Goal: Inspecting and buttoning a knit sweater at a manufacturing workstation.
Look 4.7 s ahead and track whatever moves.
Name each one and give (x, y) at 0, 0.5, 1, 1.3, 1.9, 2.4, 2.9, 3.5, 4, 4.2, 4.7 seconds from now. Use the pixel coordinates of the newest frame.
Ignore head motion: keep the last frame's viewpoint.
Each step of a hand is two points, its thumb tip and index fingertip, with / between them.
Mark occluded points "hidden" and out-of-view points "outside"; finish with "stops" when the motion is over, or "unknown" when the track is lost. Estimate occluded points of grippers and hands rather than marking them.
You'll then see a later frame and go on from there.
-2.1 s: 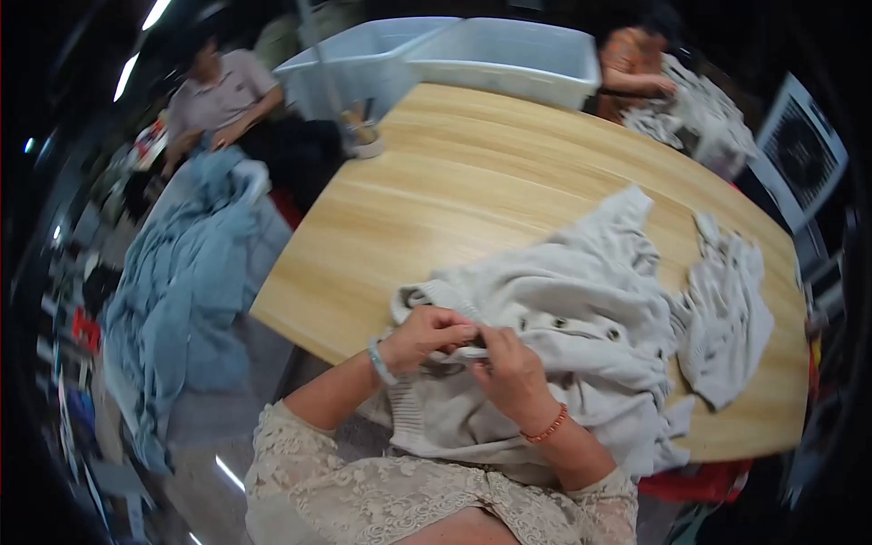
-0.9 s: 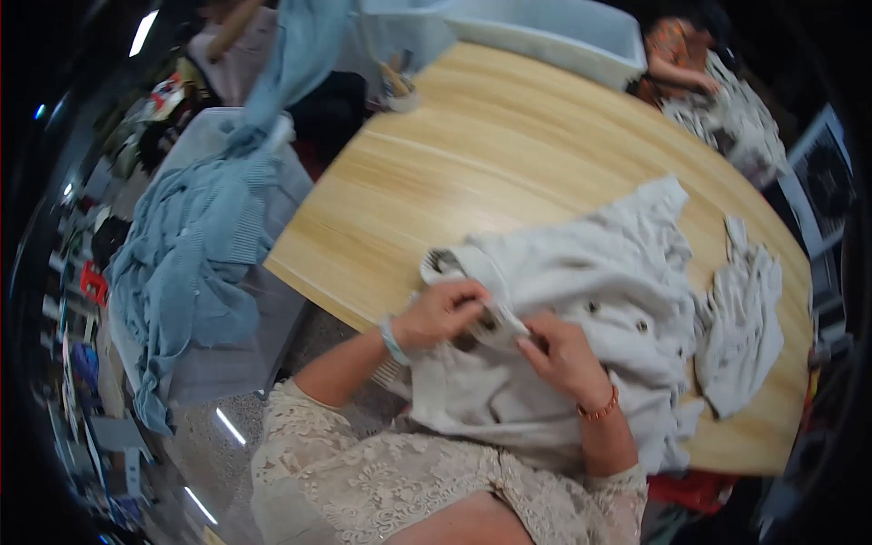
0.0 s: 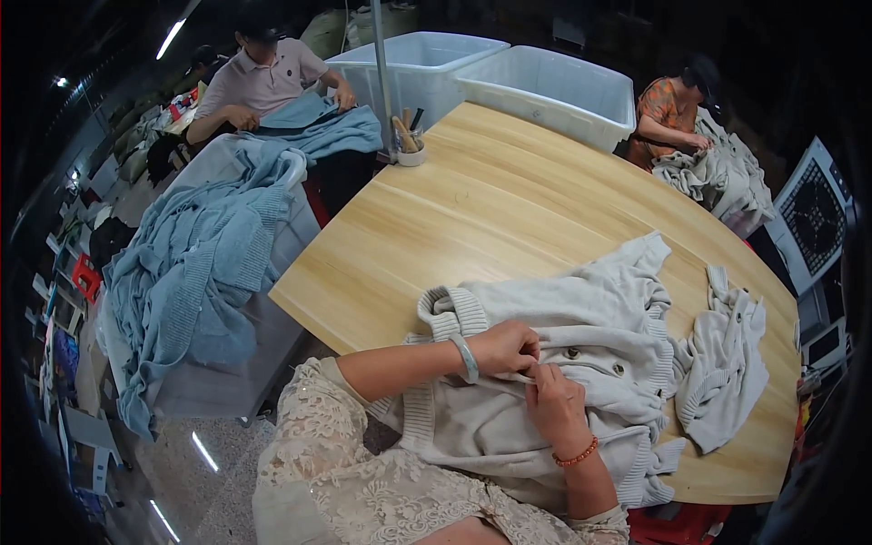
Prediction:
light grey buttoned knit cardigan: (552, 368) (552, 374) (547, 373) (548, 373) (544, 378) (572, 380) (591, 390) (592, 393) (594, 393) (588, 391) (597, 394)
left hand: (532, 364)/(530, 361) (535, 363)/(535, 361) (514, 371)/(523, 369) (514, 366)/(523, 364) (500, 355)/(500, 341) (563, 370)/(566, 364) (551, 355)/(546, 358) (536, 359)/(529, 363) (536, 368)/(531, 368) (521, 358)/(530, 362) (553, 371)/(556, 377)
right hand: (530, 384)/(533, 375) (533, 384)/(540, 359) (542, 384)/(533, 364) (547, 382)/(536, 368) (570, 395)/(573, 390) (567, 399)/(569, 394) (556, 388)/(561, 379) (543, 392)/(546, 381) (543, 391)/(546, 387) (546, 391)/(548, 388) (572, 404)/(571, 393)

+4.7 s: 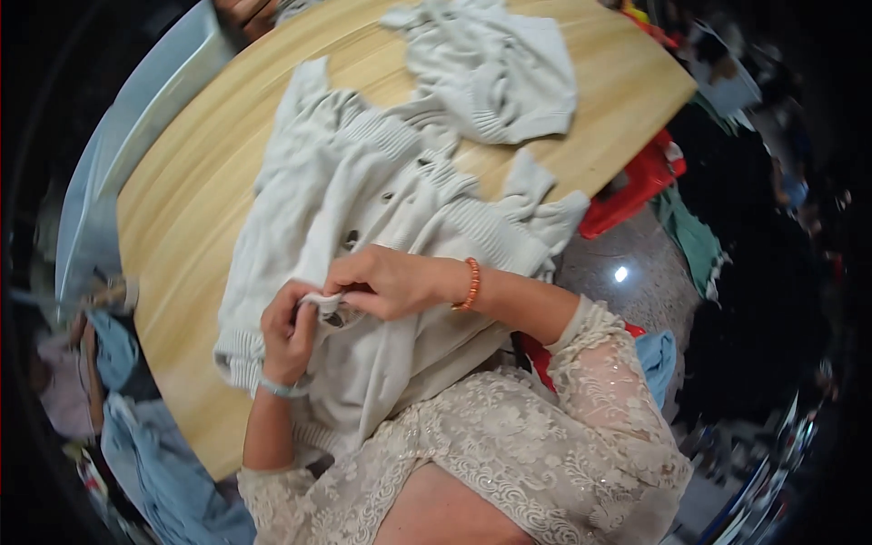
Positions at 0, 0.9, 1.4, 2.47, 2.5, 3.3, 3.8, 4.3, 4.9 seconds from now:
light grey buttoned knit cardigan: (361, 259) (351, 268) (358, 257) (343, 282) (342, 282) (355, 272) (353, 278) (344, 282) (352, 265)
left hand: (310, 300)/(317, 299) (356, 261)/(352, 249) (352, 257)/(351, 250) (345, 301)/(350, 296) (345, 302)/(351, 298) (353, 262)/(358, 244) (352, 250)/(351, 249) (332, 237)/(333, 235) (346, 294)/(349, 258)
right hand: (349, 301)/(336, 297) (394, 271)/(387, 263) (376, 267)/(362, 250) (381, 286)/(364, 281) (381, 289)/(366, 284) (408, 296)/(408, 286) (391, 279)/(388, 264) (378, 263)/(369, 245) (374, 280)/(373, 256)

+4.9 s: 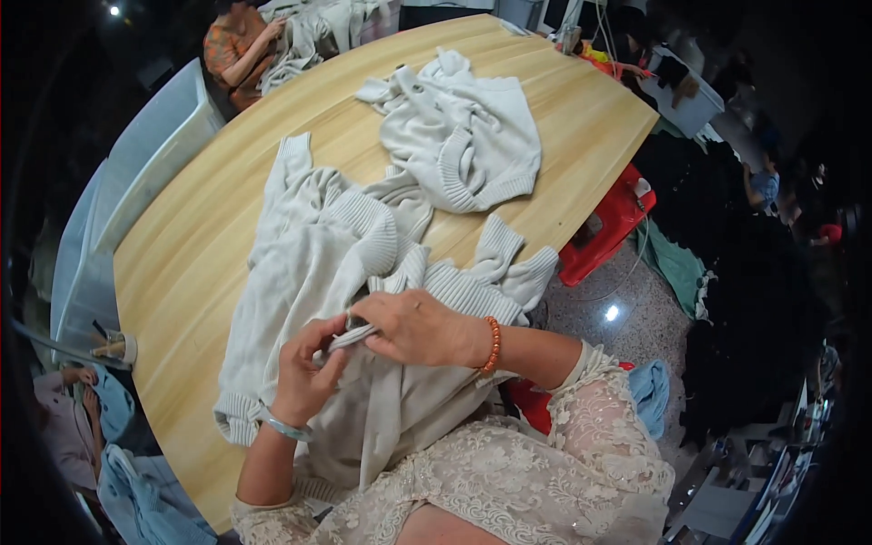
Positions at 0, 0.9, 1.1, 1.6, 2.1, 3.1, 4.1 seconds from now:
light grey buttoned knit cardigan: (347, 327) (343, 337) (346, 346) (351, 342) (335, 329) (350, 331) (324, 317)
left hand: (343, 352)/(344, 320) (317, 398)/(303, 388) (309, 391)/(293, 382) (340, 336)/(338, 319) (352, 327)/(353, 326) (358, 344)/(361, 335) (309, 373)/(290, 346)
right hand: (368, 340)/(366, 318) (370, 397)/(376, 376) (387, 382)/(388, 373) (420, 382)/(412, 375) (386, 350)/(365, 332) (398, 326)/(375, 322) (444, 243)/(435, 226)

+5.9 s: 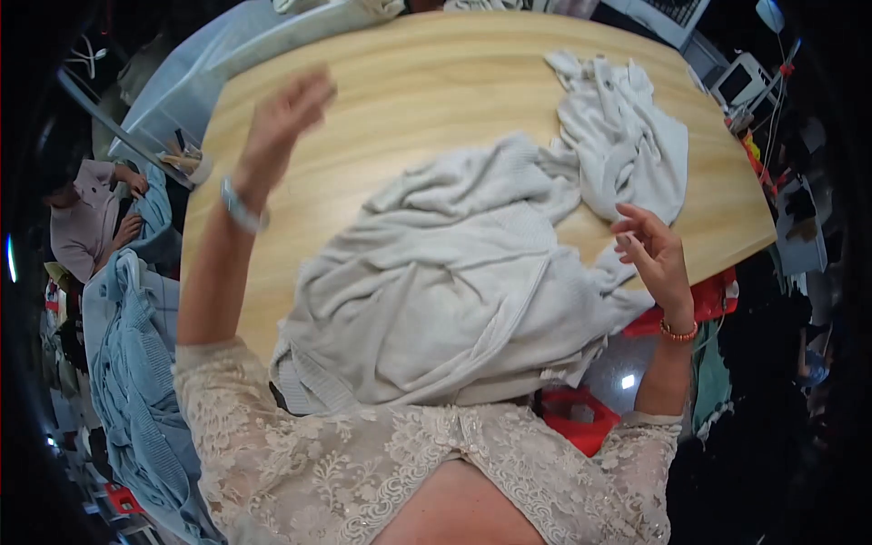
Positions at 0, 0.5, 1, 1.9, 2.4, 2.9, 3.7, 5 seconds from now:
light grey buttoned knit cardigan: (443, 286) (420, 281) (397, 249) (466, 289) (427, 250) (416, 248) (409, 230) (431, 249)
left hand: (322, 89)/(327, 75) (359, 339)/(378, 294) (342, 349)/(342, 319) (215, 346)/(230, 338) (305, 249)/(306, 245) (397, 328)/(405, 311) (229, 168)/(223, 156) (335, 327)/(331, 316)
right hand: (624, 238)/(622, 208) (497, 298)/(485, 246) (538, 297)/(543, 294) (627, 399)/(607, 376) (543, 187)/(538, 176) (413, 199)/(378, 179) (417, 112)/(409, 87) (639, 208)/(638, 193)

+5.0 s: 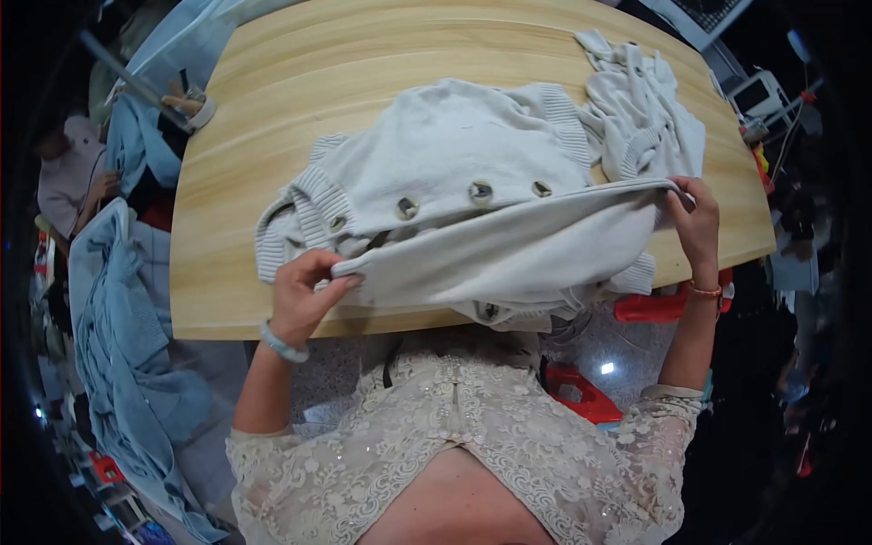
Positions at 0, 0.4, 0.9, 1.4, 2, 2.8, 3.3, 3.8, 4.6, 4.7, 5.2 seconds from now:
light grey buttoned knit cardigan: (463, 204) (464, 196) (441, 200) (478, 198) (464, 200) (438, 206) (493, 202) (501, 199) (495, 201) stops
left hand: (349, 280)/(346, 267) (353, 275)/(349, 267) (336, 227)/(337, 223) (342, 243)/(344, 241) (343, 260)/(353, 240) (337, 241)/(340, 228) (406, 226)/(404, 216) (396, 221)/(397, 214) (382, 235)/(400, 229) (383, 238)/(398, 234) (426, 214)/(426, 196)
right hand: (666, 196)/(666, 182) (377, 275)/(367, 249) (378, 277)/(375, 261) (368, 266)/(357, 245) (378, 270)/(371, 240) (428, 256)/(425, 245) (429, 254)/(430, 246) (423, 241)/(425, 228) (432, 252)/(431, 244) (427, 260)/(427, 251) (513, 241)/(511, 235)

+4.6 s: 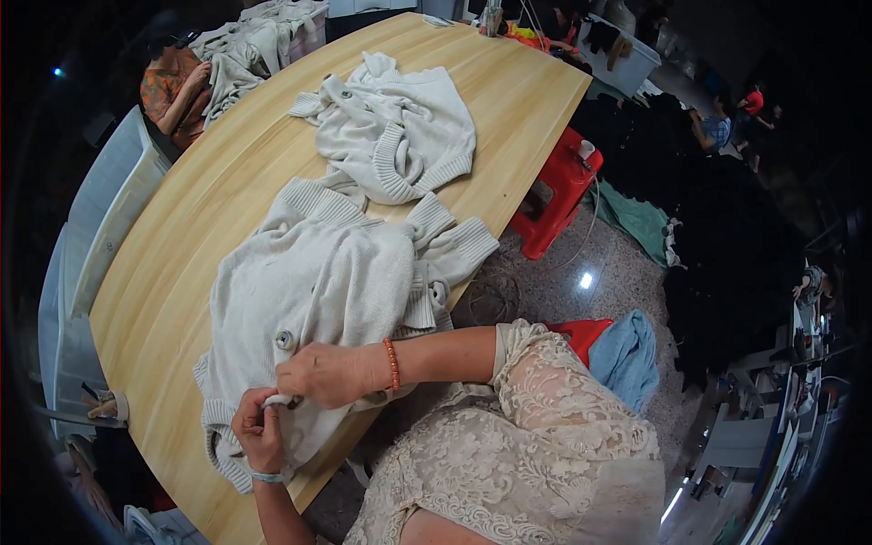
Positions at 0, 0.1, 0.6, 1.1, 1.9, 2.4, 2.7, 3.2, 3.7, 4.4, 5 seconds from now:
light grey buttoned knit cardigan: (313, 316) (313, 318) (301, 326) (297, 325) (294, 334) (296, 330) (297, 331) (288, 348) (299, 360) (311, 326) (313, 317)
left hand: (273, 407)/(277, 395) (275, 408)/(279, 399) (274, 375)/(263, 364) (294, 338)/(297, 336) (301, 360)/(299, 341) (292, 349)/(293, 344) (292, 349)/(293, 343) (274, 412)/(261, 405) (260, 479)/(255, 474) (338, 360)/(332, 355) (336, 380)/(332, 360)
right hand: (308, 390)/(302, 386) (308, 399)/(302, 394) (339, 338)/(332, 336) (330, 349)/(317, 340) (324, 351)/(303, 333) (327, 349)/(307, 337) (325, 340)/(304, 336) (319, 341)/(325, 323) (400, 351)/(388, 345) (364, 363)/(354, 353) (355, 371)/(346, 351)

